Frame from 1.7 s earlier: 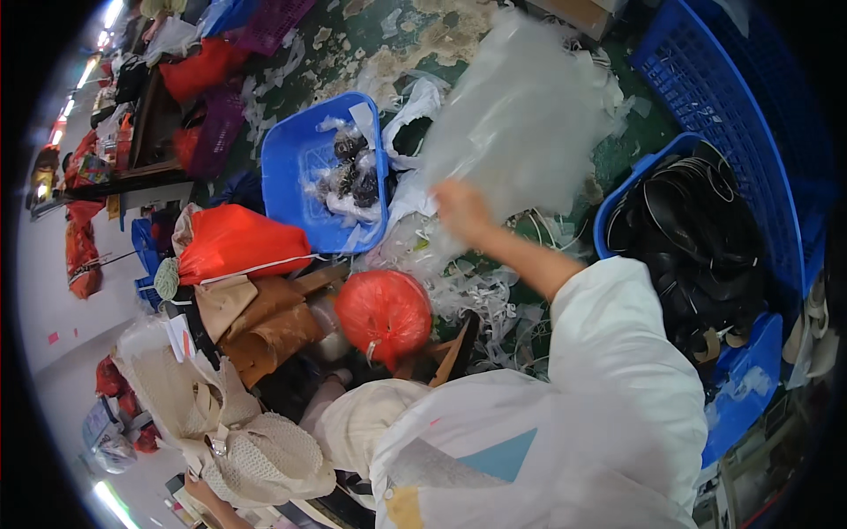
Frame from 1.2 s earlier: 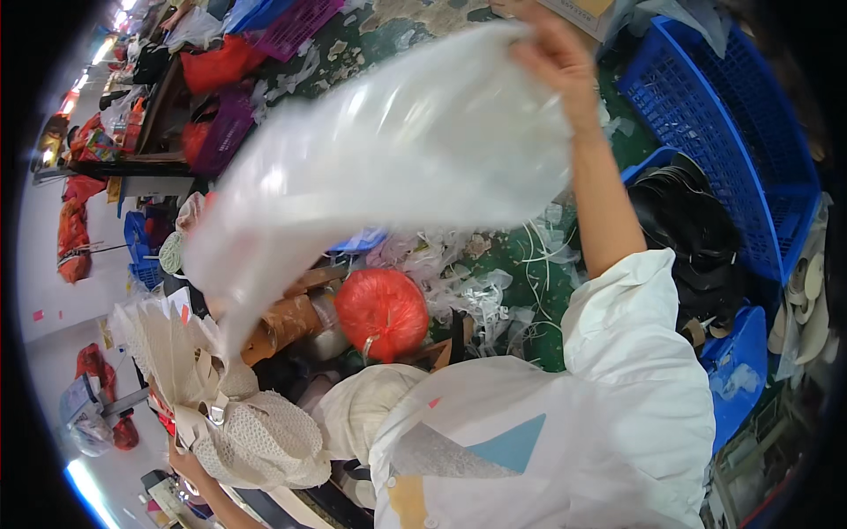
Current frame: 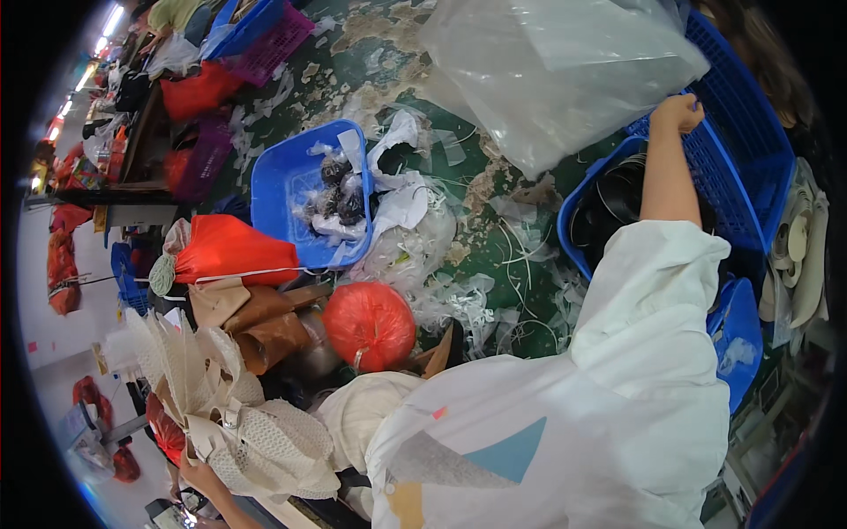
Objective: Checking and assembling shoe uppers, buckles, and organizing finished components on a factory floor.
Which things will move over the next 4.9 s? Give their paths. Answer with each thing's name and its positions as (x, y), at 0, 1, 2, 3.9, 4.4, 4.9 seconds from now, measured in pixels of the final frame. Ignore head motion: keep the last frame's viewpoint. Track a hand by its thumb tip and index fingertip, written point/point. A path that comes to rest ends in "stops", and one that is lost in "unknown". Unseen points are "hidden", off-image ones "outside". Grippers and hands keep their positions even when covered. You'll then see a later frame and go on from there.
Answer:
bundle of cream mesh shoe uppers: (232, 410) (465, 152) outside outside (253, 521) (251, 504)
left hand: (198, 448)/(189, 441) (416, 234)/(394, 166) (301, 517)/(288, 516) outside (286, 528)/(262, 519) (267, 518)/(273, 521)
right hand: (684, 95)/(688, 98) (452, 213)/(455, 187) (283, 424)/(281, 422) outside (237, 457)/(223, 452) (228, 434)/(217, 429)

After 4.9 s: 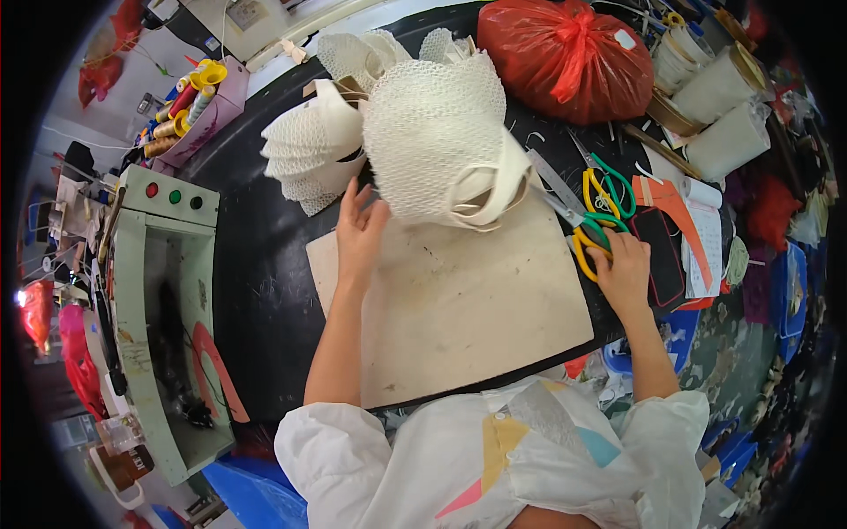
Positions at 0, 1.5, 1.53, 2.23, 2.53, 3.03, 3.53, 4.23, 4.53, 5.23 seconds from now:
nested stack of cream mesh uppers: (443, 152) (423, 299) (427, 298) (402, 278) stops
cream mesh shoe upper with buckle: hidden (410, 289) (413, 288) (361, 304) (357, 309) (391, 305) (402, 300) (418, 307) stops
yellow and green handled scissors: (585, 235) (593, 256) stops
left hand: (387, 202)/(356, 178) (393, 300)/(374, 262) (394, 293)/(376, 254) (344, 338)/(344, 319) (334, 353)/(336, 330) (395, 363)/(406, 357) (410, 363)/(413, 354) (403, 371)/(411, 358) stops
right hand: (594, 253)/(607, 234) (436, 351)/(404, 330) (434, 345)/(406, 327) (368, 355)/(339, 331) (365, 351)/(346, 341) (380, 357)/(367, 353) (390, 355)/(378, 349) (433, 366)/(425, 357) (439, 368)/(424, 359) (432, 375)/(414, 364)

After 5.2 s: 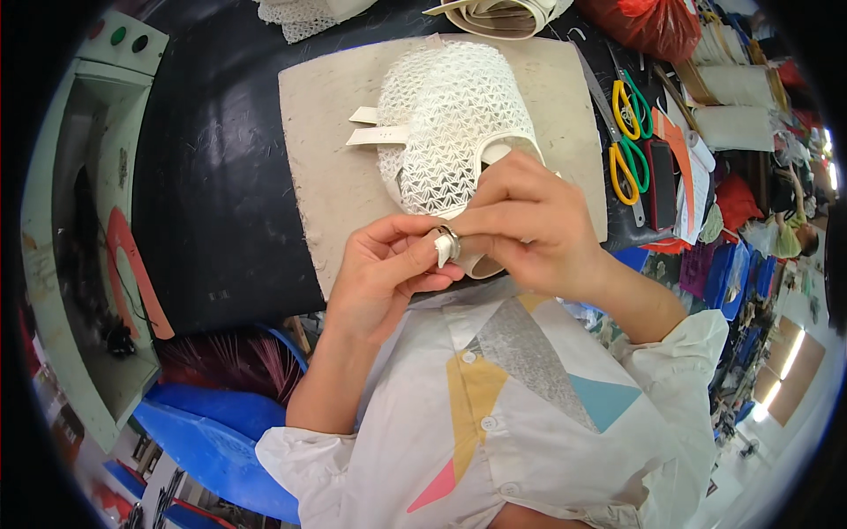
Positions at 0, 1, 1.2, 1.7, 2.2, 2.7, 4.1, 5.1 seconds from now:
nested stack of cream mesh uppers: (400, 119) (400, 119) (400, 119) (400, 119) (400, 119) (400, 119) (400, 119) (447, 143)
cream mesh shoe upper with buckle: (463, 145) (508, 155) (501, 158) (503, 161) (500, 160) (494, 164) (520, 160) (184, 195)
cream mesh shoe upper with buckle: (396, 126) (396, 126) (396, 126) (396, 126) (396, 126) (396, 126) (396, 126) (441, 111)
left hand: (427, 241)/(439, 221) (508, 228)/(505, 203) (509, 231)/(505, 205) (510, 241)/(506, 218) (499, 237)/(497, 219) (449, 245)/(457, 224) (526, 233)/(517, 219) (156, 183)/(138, 182)
right hand: (474, 244)/(458, 224) (538, 229)/(545, 212) (568, 195)/(553, 195) (573, 190)/(545, 199) (557, 213)/(539, 210) (525, 236)/(526, 212) (568, 233)/(569, 210) (396, 138)/(398, 128)

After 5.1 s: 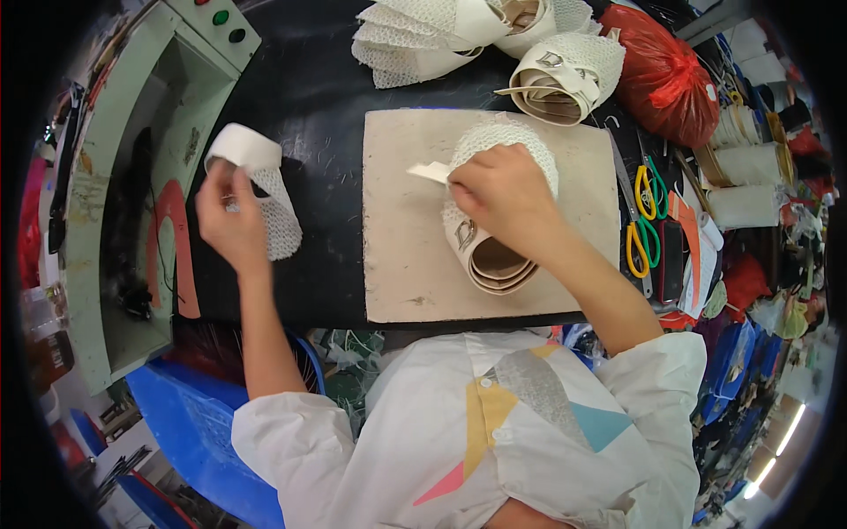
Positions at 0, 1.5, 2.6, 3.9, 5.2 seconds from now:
nested stack of cream mesh uppers: (500, 205) (495, 173) stops
cream mesh shoe upper with buckle: (503, 179) (498, 187) (529, 219) (564, 225) (565, 226)
left hand: (240, 169)/(221, 161) (471, 251)/(468, 254) (487, 273)/(499, 264) (561, 284)/(559, 273) (509, 273)/(510, 250)
right hand: (463, 192)/(465, 185) (466, 216)/(468, 203) (519, 283)/(514, 268) (583, 284)/(593, 272) (567, 275)/(571, 261)

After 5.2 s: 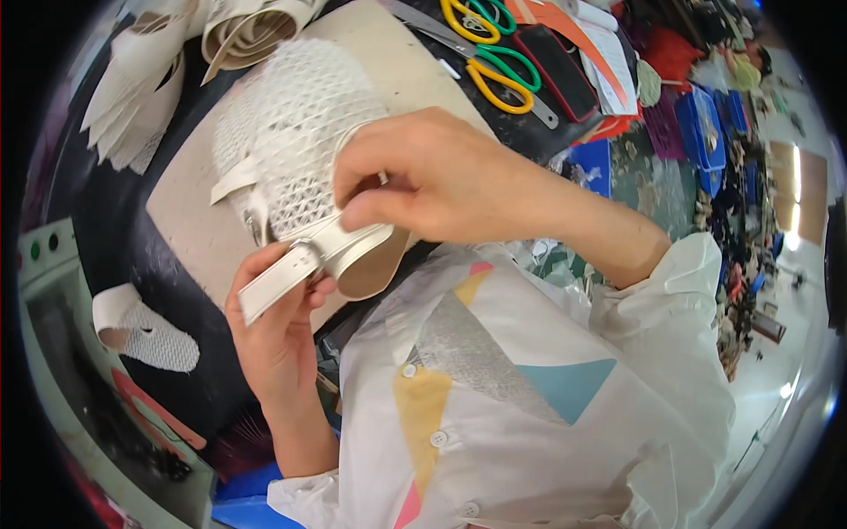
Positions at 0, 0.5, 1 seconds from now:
cream mesh shoe upper with buckle: (315, 165) (281, 173) (295, 165)
left hand: (292, 275)/(284, 243) (307, 271)/(299, 245) (320, 263)/(312, 233)
right hand: (358, 220)/(353, 198) (329, 275)/(325, 259) (335, 254)/(336, 234)

